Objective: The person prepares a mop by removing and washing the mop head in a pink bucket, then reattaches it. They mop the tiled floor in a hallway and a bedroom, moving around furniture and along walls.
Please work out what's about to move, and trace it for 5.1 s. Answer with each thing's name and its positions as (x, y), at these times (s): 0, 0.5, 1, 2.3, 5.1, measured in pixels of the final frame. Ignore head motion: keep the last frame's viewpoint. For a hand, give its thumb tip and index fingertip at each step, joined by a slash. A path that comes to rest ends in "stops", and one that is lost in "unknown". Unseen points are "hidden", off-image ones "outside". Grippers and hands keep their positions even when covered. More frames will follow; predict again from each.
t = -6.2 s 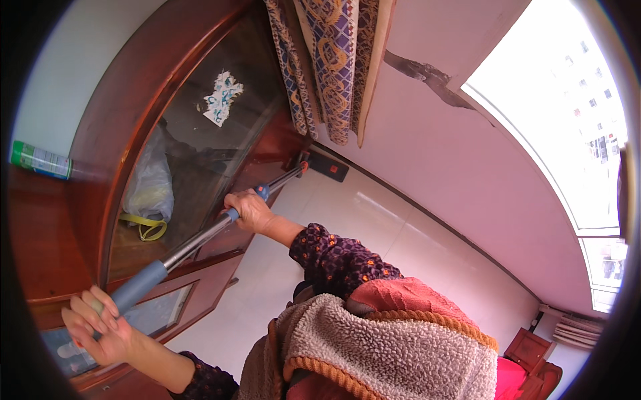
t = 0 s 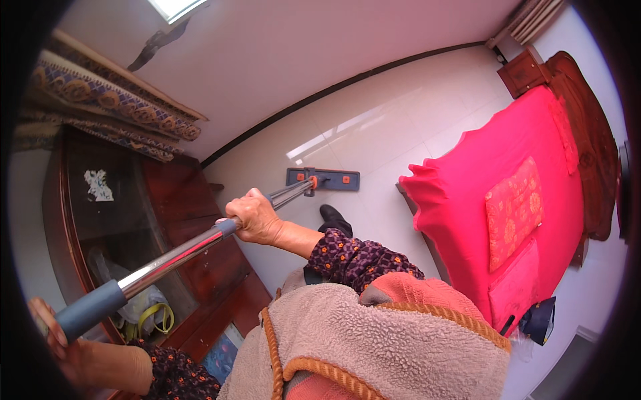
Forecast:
flat mop with metal and gray handle: (200, 242) (186, 257) (208, 337) (300, 367) outside
right hand: (231, 220)/(236, 220) (202, 240)/(205, 238) (219, 317)/(217, 315) (278, 315)/(287, 309) outside

